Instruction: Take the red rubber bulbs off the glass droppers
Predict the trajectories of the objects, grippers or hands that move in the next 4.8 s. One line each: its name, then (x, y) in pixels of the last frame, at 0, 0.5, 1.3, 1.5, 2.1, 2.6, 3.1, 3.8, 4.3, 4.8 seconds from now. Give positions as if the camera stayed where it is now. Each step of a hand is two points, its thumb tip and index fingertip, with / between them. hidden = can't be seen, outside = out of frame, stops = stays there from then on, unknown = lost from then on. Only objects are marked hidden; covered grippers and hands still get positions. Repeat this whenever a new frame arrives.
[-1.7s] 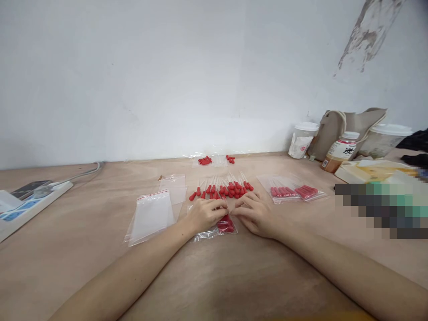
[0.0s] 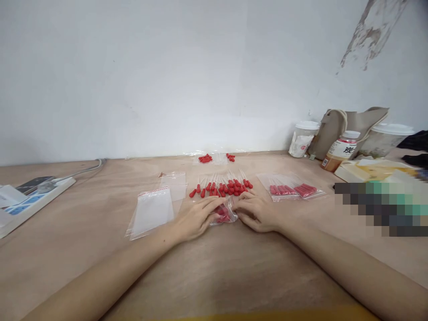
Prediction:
bunch of red-bulb glass droppers: hidden hidden (223, 213) (228, 212) (254, 189) (248, 187) (249, 187) (250, 185) (250, 185) hidden
bunch of red-bulb glass droppers: hidden hidden hidden hidden (217, 209) (217, 209) (217, 209) (217, 209) (222, 217) (243, 207)
left hand: (217, 214)/(226, 202) (215, 222)/(223, 204) (214, 222)/(221, 204) (212, 222)/(221, 205) (210, 224)/(218, 205) (210, 224)/(219, 208) (210, 224)/(220, 208) (211, 221)/(221, 207) (213, 232)/(222, 209) (213, 234)/(222, 210)
right hand: (239, 212)/(232, 213) (230, 225)/(222, 209) (230, 218)/(228, 214) (234, 218)/(233, 213) (262, 190)/(257, 184) (246, 187)/(243, 182) (245, 194)/(242, 185) (231, 215)/(227, 210) (228, 224)/(227, 215) (251, 203)/(248, 199)

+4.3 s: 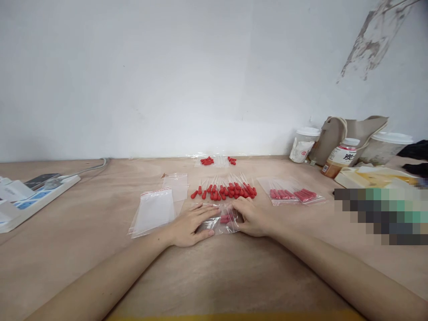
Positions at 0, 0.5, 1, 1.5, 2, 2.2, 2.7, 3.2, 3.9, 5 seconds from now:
clear zip bag: (217, 218) (216, 219) (215, 219) (212, 223) (167, 208) (166, 207) (161, 205) stops
clear zip bag: (279, 191) (279, 191) (279, 191) (279, 191) (278, 191) (277, 192) (278, 193) (266, 240) (229, 221) (231, 219)
bunch of red-bulb glass droppers: (223, 218) (244, 208) (232, 187) (228, 189) hidden hidden hidden hidden hidden hidden
left hand: (213, 233)/(222, 211) (213, 234)/(222, 212) (209, 211)/(212, 208) (208, 211)/(201, 211) (159, 201)/(160, 187) (154, 207)/(161, 196) (180, 215)/(185, 200) (192, 219)/(197, 211) (219, 224)/(212, 208) (217, 216)/(213, 204)
right hand: (229, 225)/(227, 217) (252, 206)/(248, 201) (233, 183)/(226, 180) (223, 189)/(222, 190) (280, 206)/(268, 191) (289, 203)/(277, 197) (282, 201)/(273, 198) (244, 227)/(243, 222) (226, 213)/(226, 212) (226, 209)/(225, 210)

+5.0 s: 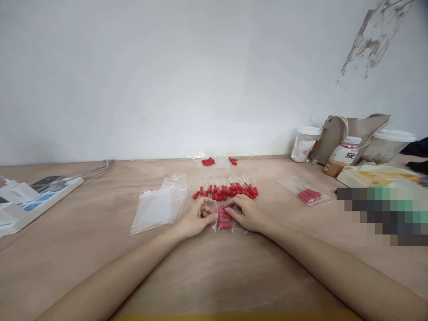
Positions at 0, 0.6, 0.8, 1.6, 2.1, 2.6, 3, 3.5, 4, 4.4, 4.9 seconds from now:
bunch of red-bulb glass droppers: hidden hidden hidden hidden hidden (224, 219) (225, 219) (225, 217) (222, 215) (208, 218) (177, 209)
left hand: (219, 216)/(215, 204) (221, 220)/(217, 199) (222, 220)/(213, 197) (218, 214)/(213, 220) (211, 217)/(218, 214) (209, 215)/(209, 216) (215, 214)/(215, 217) (216, 220)/(223, 214) (215, 219)/(217, 219) (206, 221)/(206, 214) (177, 215)/(174, 209)
right hand: (228, 209)/(227, 210) (222, 216)/(217, 218) (220, 215)/(219, 217) (221, 214)/(220, 214) (225, 216)/(222, 217) (229, 225)/(223, 208) (232, 225)/(227, 210) stops

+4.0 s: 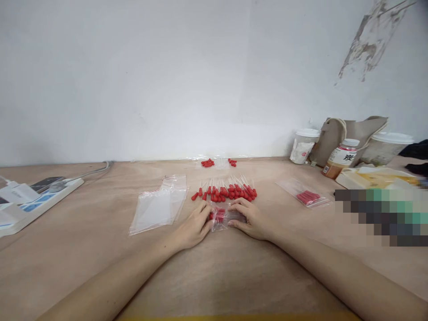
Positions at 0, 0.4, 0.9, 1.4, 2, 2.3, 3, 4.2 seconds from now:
bunch of red-bulb glass droppers: (220, 217) (206, 219) (176, 211) (193, 204) (193, 204) (193, 204) (193, 204) (196, 190)
left hand: (214, 220)/(215, 220) (204, 223)/(204, 215) (175, 216)/(172, 211) (189, 197)/(182, 196) (194, 184)/(188, 188) (191, 187)/(185, 191) (188, 188)/(182, 190) (192, 193)/(192, 196)

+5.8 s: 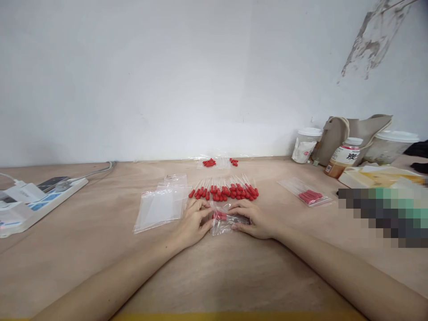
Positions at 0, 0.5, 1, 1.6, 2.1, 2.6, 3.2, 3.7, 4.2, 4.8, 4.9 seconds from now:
clear zip bag: (229, 219) (229, 220) (228, 217) (227, 217) (227, 218) (223, 236) (218, 221) (166, 204) (166, 201) stops
clear zip bag: (306, 193) (306, 193) (306, 193) (306, 193) (306, 193) (306, 193) (306, 193) hidden hidden (221, 226) (221, 226)
bunch of red-bulb glass droppers: (224, 218) (220, 220) (210, 214) (202, 187) (203, 191) (203, 190) hidden hidden hidden hidden hidden
left hand: (215, 220)/(218, 214) (215, 223)/(213, 219) (204, 214)/(206, 213) (196, 188)/(202, 185) (208, 199)/(210, 196) (213, 221)/(212, 217) (202, 218)/(198, 217) (155, 208)/(157, 202) (177, 213)/(180, 199) (180, 216)/(185, 210) (194, 224)/(199, 221)
right hand: (234, 229)/(226, 215) (234, 227)/(226, 215) (234, 227)/(226, 215) (233, 226)/(225, 214) (233, 228)/(225, 214) (236, 245)/(219, 228) (252, 198)/(247, 193) unknown

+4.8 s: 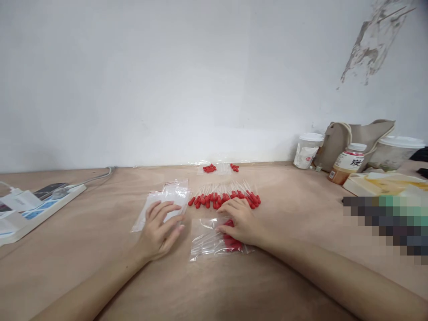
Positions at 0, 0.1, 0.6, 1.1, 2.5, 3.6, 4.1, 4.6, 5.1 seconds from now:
clear zip bag: (221, 238) (221, 238) (221, 237) (217, 240) (216, 250) (214, 251) (212, 249) (218, 243) (214, 241)
left hand: (178, 225)/(184, 220) (192, 235)/(199, 231) (237, 239)/(241, 230) (232, 226)/(244, 223) (234, 231)/(229, 234) (230, 227)/(234, 230) (229, 230)/(226, 233) (221, 254)/(226, 225) (218, 255)/(225, 223)
right hand: (218, 230)/(220, 218) (226, 220)/(230, 215) (239, 225)/(246, 230) (235, 235)/(240, 241) (236, 228)/(237, 238) (242, 232)/(234, 237) (241, 237)/(239, 247) (240, 231)/(233, 229) (229, 240)/(228, 231)

